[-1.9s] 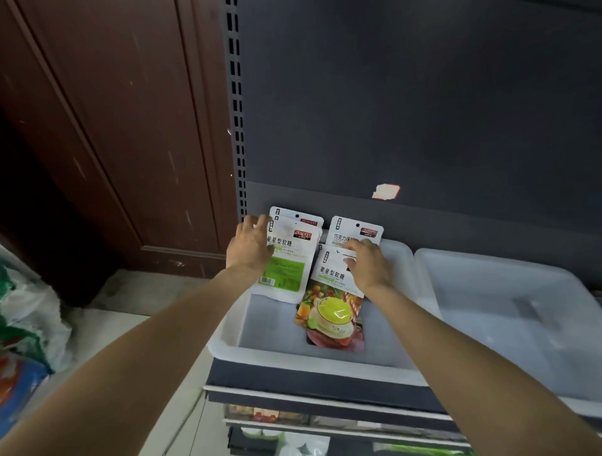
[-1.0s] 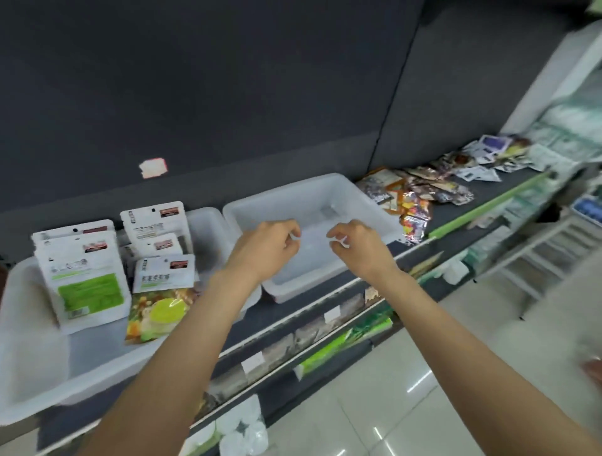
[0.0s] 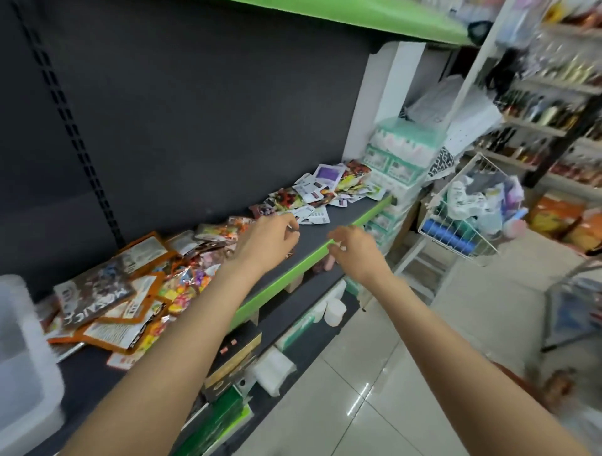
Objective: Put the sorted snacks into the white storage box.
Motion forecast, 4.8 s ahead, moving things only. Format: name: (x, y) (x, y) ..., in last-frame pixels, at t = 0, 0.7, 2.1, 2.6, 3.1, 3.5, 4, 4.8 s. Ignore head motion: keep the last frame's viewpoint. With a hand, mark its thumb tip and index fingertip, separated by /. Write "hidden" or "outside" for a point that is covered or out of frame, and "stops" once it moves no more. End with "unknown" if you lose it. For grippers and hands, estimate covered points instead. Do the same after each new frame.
white candy pouch with brown label: hidden hidden (308, 184) (314, 181) (302, 169) (244, 203) outside hidden
white candy pouch with purple label: hidden (323, 178) (316, 178) (317, 176) (308, 178) (258, 194) (76, 280) hidden
left hand: (296, 229)/(298, 226) (311, 190)/(310, 190) (292, 188)/(291, 184) (307, 176)/(306, 176) (281, 161)/(280, 161) (213, 188)/(213, 192) outside unknown
right hand: (333, 242)/(328, 236) (343, 181)/(338, 180) (325, 173)/(320, 175) (322, 171)/(318, 172) (303, 153)/(299, 154) (253, 167)/(247, 169) (50, 232)/(47, 239) unknown

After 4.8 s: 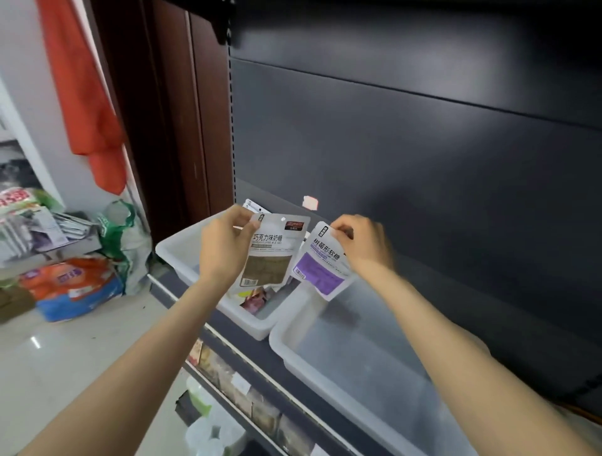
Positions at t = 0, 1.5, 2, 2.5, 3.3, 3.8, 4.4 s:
white candy pouch with brown label: (271, 250) (229, 245) stops
white candy pouch with purple label: (323, 262) (245, 278) (249, 290) stops
left hand: (257, 217)/(257, 224) (217, 221)/(224, 210) (243, 247)/(260, 243) outside unknown
right hand: (334, 230)/(330, 233) (256, 242)/(263, 234) (277, 284)/(288, 275) outside unknown

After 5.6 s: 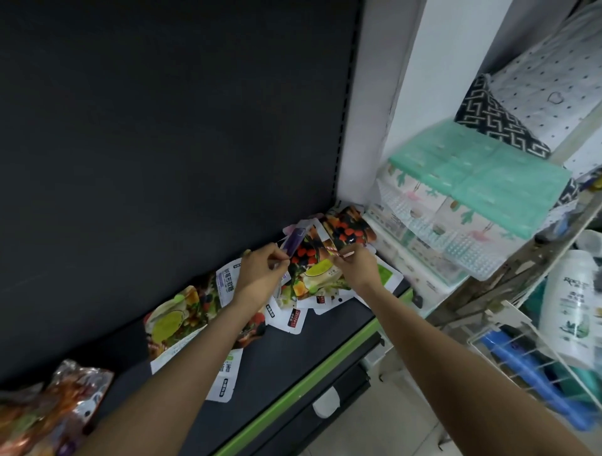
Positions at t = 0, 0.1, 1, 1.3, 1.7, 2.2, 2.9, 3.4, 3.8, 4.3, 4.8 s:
berry candy pouch with purple back label: (293, 243) (290, 241) (259, 258) (208, 323) outside hidden hidden hidden hidden hidden hidden
bunch of fruit-picture candy pouches: (315, 246) (317, 243) (316, 233) (267, 266) outside hidden hidden hidden hidden hidden hidden
left hand: (287, 262)/(289, 263) (281, 256)/(282, 257) (234, 242)/(242, 245) (170, 312)/(177, 313) outside unknown
right hand: (330, 253)/(341, 254) (325, 251)/(338, 256) (338, 216)/(331, 213) (276, 251)/(275, 245) outside unknown

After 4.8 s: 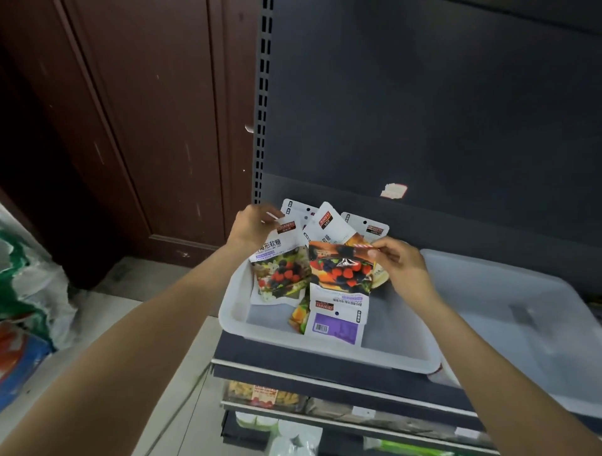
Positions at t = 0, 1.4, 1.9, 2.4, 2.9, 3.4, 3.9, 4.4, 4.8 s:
berry candy pouch with purple back label: (281, 265) hidden (301, 257) hidden hidden hidden hidden hidden hidden
bunch of fruit-picture candy pouches: (340, 263) (290, 291) (300, 286) stops
left hand: (273, 223)/(280, 220) (278, 271)/(285, 240) (393, 259)/(394, 251) outside outside outside outside outside outside
right hand: (367, 250)/(366, 253) (310, 274)/(315, 257) (430, 276)/(422, 265) outside outside outside outside outside outside

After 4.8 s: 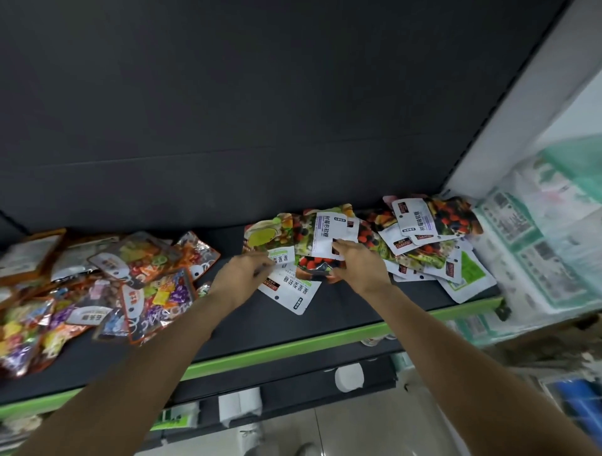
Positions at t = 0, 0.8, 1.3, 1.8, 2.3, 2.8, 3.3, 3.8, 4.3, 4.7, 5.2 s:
pear candy pouch with green back label: (270, 242) (275, 234) (249, 221) (186, 241) outside outside outside outside outside outside outside
pair of purple-label berry candy pouches: (326, 244) (328, 234) (321, 226) (274, 231) (7, 265) outside outside outside outside outside outside
left hand: (269, 268)/(273, 260) (263, 241)/(270, 235) (234, 198)/(242, 192) (142, 212)/(156, 202) outside outside unknown
right hand: (332, 266)/(334, 235) (337, 243)/(340, 242) (339, 200)/(339, 199) (274, 192)/(278, 187) outside outside outside outside outside outside outside

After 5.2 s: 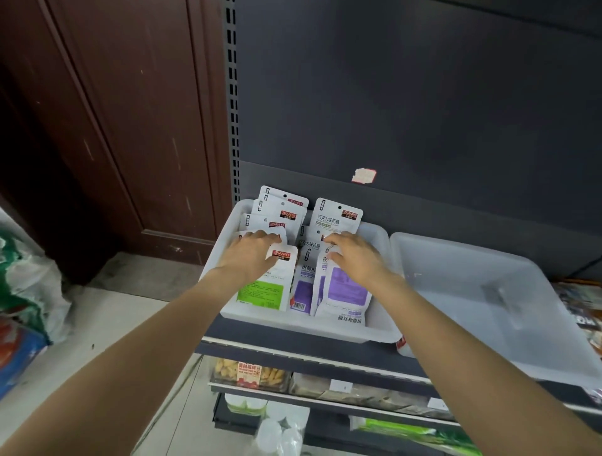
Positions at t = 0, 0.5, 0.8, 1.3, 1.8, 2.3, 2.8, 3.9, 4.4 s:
pear candy pouch with green back label: (267, 278) (255, 270) (255, 270) hidden hidden hidden hidden hidden hidden
left hand: (274, 252)/(279, 234) (312, 248)/(312, 236) (412, 273)/(410, 258) outside outside outside outside outside outside
right hand: (331, 252)/(324, 238) (369, 257)/(365, 240) (467, 294)/(463, 279) outside outside outside outside outside outside

